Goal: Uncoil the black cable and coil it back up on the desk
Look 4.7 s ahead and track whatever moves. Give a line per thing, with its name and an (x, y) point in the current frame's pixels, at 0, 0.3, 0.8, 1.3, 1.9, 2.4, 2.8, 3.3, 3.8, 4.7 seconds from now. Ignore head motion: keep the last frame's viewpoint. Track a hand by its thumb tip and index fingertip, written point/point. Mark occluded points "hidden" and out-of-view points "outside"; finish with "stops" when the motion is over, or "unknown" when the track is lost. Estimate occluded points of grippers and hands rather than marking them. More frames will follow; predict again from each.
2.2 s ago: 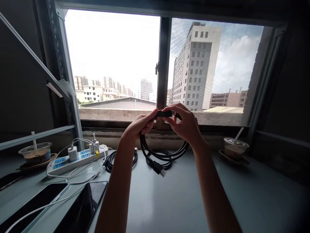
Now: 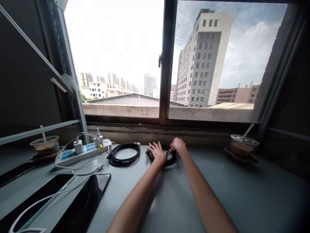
left hand: (167, 150)/(158, 142) (164, 148)/(158, 143) (159, 154)/(156, 148) (159, 153)/(158, 149) (165, 158)/(167, 160) (173, 162)/(174, 161) (174, 165)/(174, 162) (173, 164)/(174, 161) (174, 164)/(175, 157) (174, 165)/(175, 158)
right hand: (170, 152)/(171, 147) (170, 153)/(170, 149) (172, 151)/(171, 153) (185, 156)/(184, 153) (183, 158)/(184, 155) (184, 158)/(184, 155) (176, 153)/(173, 150) (173, 155)/(175, 149) (173, 153)/(174, 151) (175, 152)/(172, 150)

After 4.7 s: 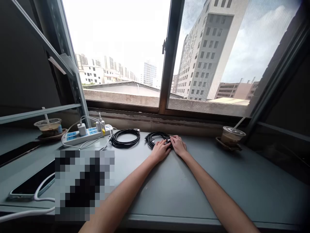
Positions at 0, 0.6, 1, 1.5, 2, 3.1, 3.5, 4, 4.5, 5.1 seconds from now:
left hand: (170, 149)/(171, 144) (170, 149)/(154, 134) (168, 147)/(153, 135) (165, 145)/(166, 143) (169, 149)/(167, 147) (169, 146)/(167, 146) (164, 145)/(165, 145) (161, 140)/(161, 142) (150, 143)/(155, 142) (154, 145)/(156, 149)
right hand: (171, 139)/(169, 137) (169, 141)/(169, 138) (169, 140)/(170, 135) (173, 137)/(172, 134) (168, 142)/(167, 139) (168, 137)/(167, 138) (177, 141)/(174, 140) (177, 143)/(173, 142) (179, 147)/(176, 146) (179, 147)/(175, 144)

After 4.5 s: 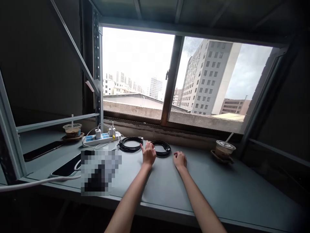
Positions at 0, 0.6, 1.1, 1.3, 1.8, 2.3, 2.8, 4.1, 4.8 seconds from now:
left hand: (151, 148)/(155, 148) (155, 151)/(156, 154) (155, 153)/(156, 155) (155, 153)/(156, 155) (157, 153)/(157, 156) (159, 158)/(160, 159) (160, 151)/(161, 154) (150, 142)/(149, 142) (141, 145)/(140, 145)
right hand: (176, 155)/(174, 154) (176, 155)/(173, 152) (174, 152)/(173, 150) (174, 153)/(173, 151) (174, 154)/(173, 152) (176, 151)/(175, 151) (175, 149)/(174, 150) stops

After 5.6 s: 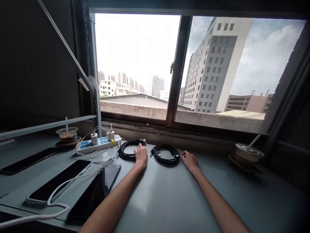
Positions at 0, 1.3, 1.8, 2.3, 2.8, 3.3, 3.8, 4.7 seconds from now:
black HDMI cable: (132, 149) (158, 120) (148, 126) (163, 125) (168, 132) (182, 135) (176, 135) (189, 144)
left hand: (144, 149)/(146, 150) (172, 111)/(169, 113) (162, 108)/(161, 113) (165, 107)/(164, 113) (172, 110)/(172, 121) (184, 116)/(188, 120) (182, 114)/(185, 116) (188, 115)/(190, 134)
right hand: (184, 155)/(183, 156) (189, 150)/(186, 150) (173, 110)/(168, 114) (210, 109)/(203, 114) (196, 115)/(191, 130) (183, 124)/(183, 141) (188, 128)/(185, 145) (181, 118)/(188, 137)

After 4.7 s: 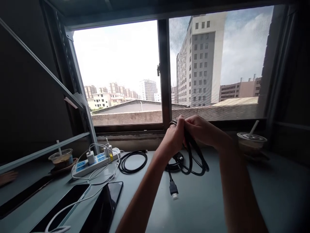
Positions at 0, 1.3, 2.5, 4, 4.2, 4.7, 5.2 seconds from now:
black HDMI cable: (188, 151) (178, 126) (182, 136) (174, 131) (174, 131) (177, 139) (176, 134)
left hand: (182, 116)/(189, 135) (152, 108)/(158, 110) (160, 109)/(162, 129) (171, 121)/(162, 118) (170, 117)/(164, 116) (179, 120)/(170, 117) (161, 114)/(157, 116)
right hand: (175, 121)/(186, 140) (200, 100)/(202, 99) (222, 93)/(217, 86) (202, 108)/(197, 108) (196, 114)/(192, 108) (180, 119)/(178, 122) (227, 97)/(221, 101)

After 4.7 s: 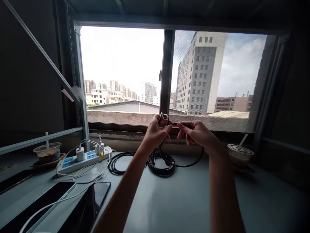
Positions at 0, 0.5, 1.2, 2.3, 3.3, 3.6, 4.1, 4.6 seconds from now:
black HDMI cable: (170, 144) (171, 139) (172, 135) (167, 137) (164, 143) (161, 151) (161, 151) (164, 155)
left hand: (175, 125)/(166, 122) (158, 118)/(153, 119) (150, 113)/(150, 122) (157, 111)/(158, 122) (173, 121)/(172, 132) (172, 125)/(168, 135) (169, 126)/(172, 127) (172, 123)/(174, 118)
right hand: (176, 125)/(173, 128) (221, 109)/(215, 112) (226, 108)/(221, 112) (177, 116)/(176, 123) (180, 114)/(176, 124) (172, 138)/(166, 144) (173, 151)/(169, 154) (171, 127)/(168, 139)

